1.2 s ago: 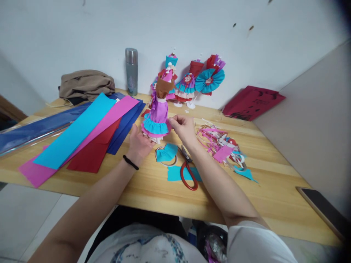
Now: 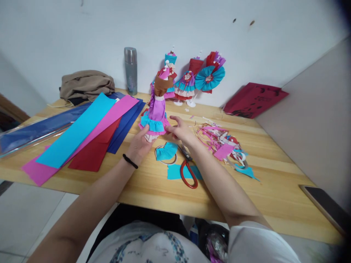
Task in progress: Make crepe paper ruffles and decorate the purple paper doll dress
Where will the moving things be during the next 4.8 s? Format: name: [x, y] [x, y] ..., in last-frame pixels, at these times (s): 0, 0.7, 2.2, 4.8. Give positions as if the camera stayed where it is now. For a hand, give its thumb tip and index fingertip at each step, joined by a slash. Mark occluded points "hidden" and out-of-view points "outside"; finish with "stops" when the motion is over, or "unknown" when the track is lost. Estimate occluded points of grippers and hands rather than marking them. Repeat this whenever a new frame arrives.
left hand: [149, 123]/[151, 116] [145, 121]/[147, 115] [144, 120]/[148, 113] [138, 115]/[146, 111]
right hand: [165, 127]/[167, 119] [162, 74]/[154, 65] [163, 63]/[162, 68] [168, 55]/[168, 62]

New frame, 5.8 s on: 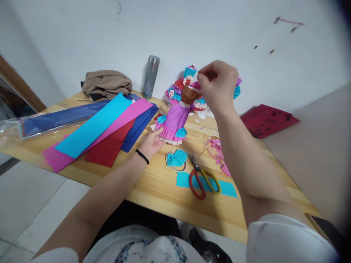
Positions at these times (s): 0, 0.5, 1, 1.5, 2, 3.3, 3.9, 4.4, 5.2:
left hand: [164, 126]/[165, 123] [166, 127]/[165, 122] [156, 118]/[167, 118] [165, 125]/[166, 123] [164, 126]/[166, 122] [153, 123]/[160, 124] [149, 125]/[159, 124] [144, 129]/[148, 127] [169, 157]/[169, 160]
right hand: [200, 71]/[197, 76] [199, 71]/[193, 76] [197, 79]/[193, 77] [204, 84]/[204, 72] [174, 130]/[169, 123] [172, 154]/[168, 155] [171, 155]/[168, 158] [176, 156]/[172, 159] [178, 155]/[174, 155]

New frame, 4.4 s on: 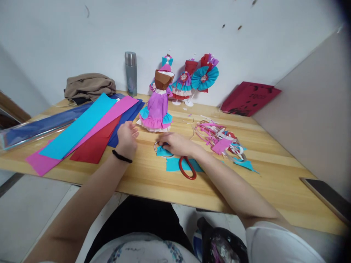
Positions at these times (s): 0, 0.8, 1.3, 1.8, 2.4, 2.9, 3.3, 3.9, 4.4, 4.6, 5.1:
turquoise crepe paper ruffle: [164, 151] [166, 151] [168, 152] [167, 151] [169, 141] [161, 130] [153, 118] stops
left hand: [129, 123]/[132, 120] [157, 146]/[157, 149] [160, 150]/[160, 150] [160, 147]/[161, 147] [160, 137]/[161, 137] [161, 128]/[160, 130] [136, 118]/[138, 123] [140, 117]/[149, 119] [138, 116]/[146, 116] [138, 115]/[145, 116] [147, 113]/[149, 113]
right hand: [164, 145]/[161, 148] [166, 143]/[163, 145] [168, 144]/[164, 146] [168, 144]/[166, 146] [176, 135]/[175, 138] [166, 130]/[164, 129] [157, 119]/[161, 122] [157, 117]/[163, 122] [156, 117]/[161, 122] stops

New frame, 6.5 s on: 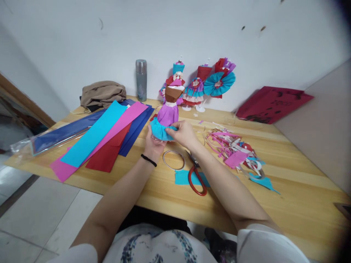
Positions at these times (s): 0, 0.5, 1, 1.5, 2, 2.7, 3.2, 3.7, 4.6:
left hand: [150, 124]/[159, 120] [158, 127]/[160, 121] [148, 124]/[158, 117] [158, 125]/[159, 117] [156, 124]/[158, 118] [156, 125]/[159, 118] [154, 124]/[157, 119] [146, 126]/[155, 125] [160, 129]/[161, 128]
right hand: [167, 129]/[173, 135] [166, 128]/[172, 134] [168, 128]/[173, 134] [170, 128]/[175, 134] [175, 124]/[175, 124] [170, 127]/[163, 127] [180, 119]/[177, 120] [180, 118]/[178, 117] [175, 76]/[168, 78]

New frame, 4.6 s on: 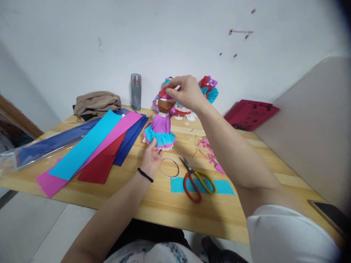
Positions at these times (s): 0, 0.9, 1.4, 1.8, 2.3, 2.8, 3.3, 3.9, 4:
turquoise crepe paper ruffle: [160, 138] [160, 138] [158, 137] [154, 135] stops
left hand: [155, 138]/[156, 137] [153, 136]/[155, 132] [156, 136]/[156, 131] [156, 136]/[157, 130] [155, 136]/[160, 131] [155, 136]/[158, 129] stops
right hand: [168, 91]/[161, 92] [162, 88]/[164, 90] [166, 88]/[165, 87] [175, 90]/[174, 81] [164, 145]/[168, 143] [168, 142]/[163, 139] [171, 140]/[167, 142] [174, 139]/[173, 136] [173, 139]/[171, 137]

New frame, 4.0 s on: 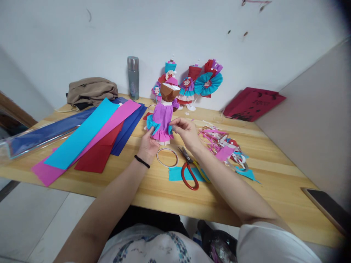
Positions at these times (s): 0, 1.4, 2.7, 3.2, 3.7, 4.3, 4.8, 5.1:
left hand: [156, 126]/[156, 119] [155, 126]/[158, 120] [157, 127]/[159, 120] [156, 126]/[160, 120] [149, 124]/[156, 120] [148, 125]/[158, 122] [152, 125]/[158, 121] [154, 126]/[157, 120]
right hand: [172, 128]/[170, 126] [167, 128]/[161, 127] [169, 129]/[162, 128] [169, 127]/[163, 126] [173, 123]/[167, 122] [168, 129]/[161, 130] stops

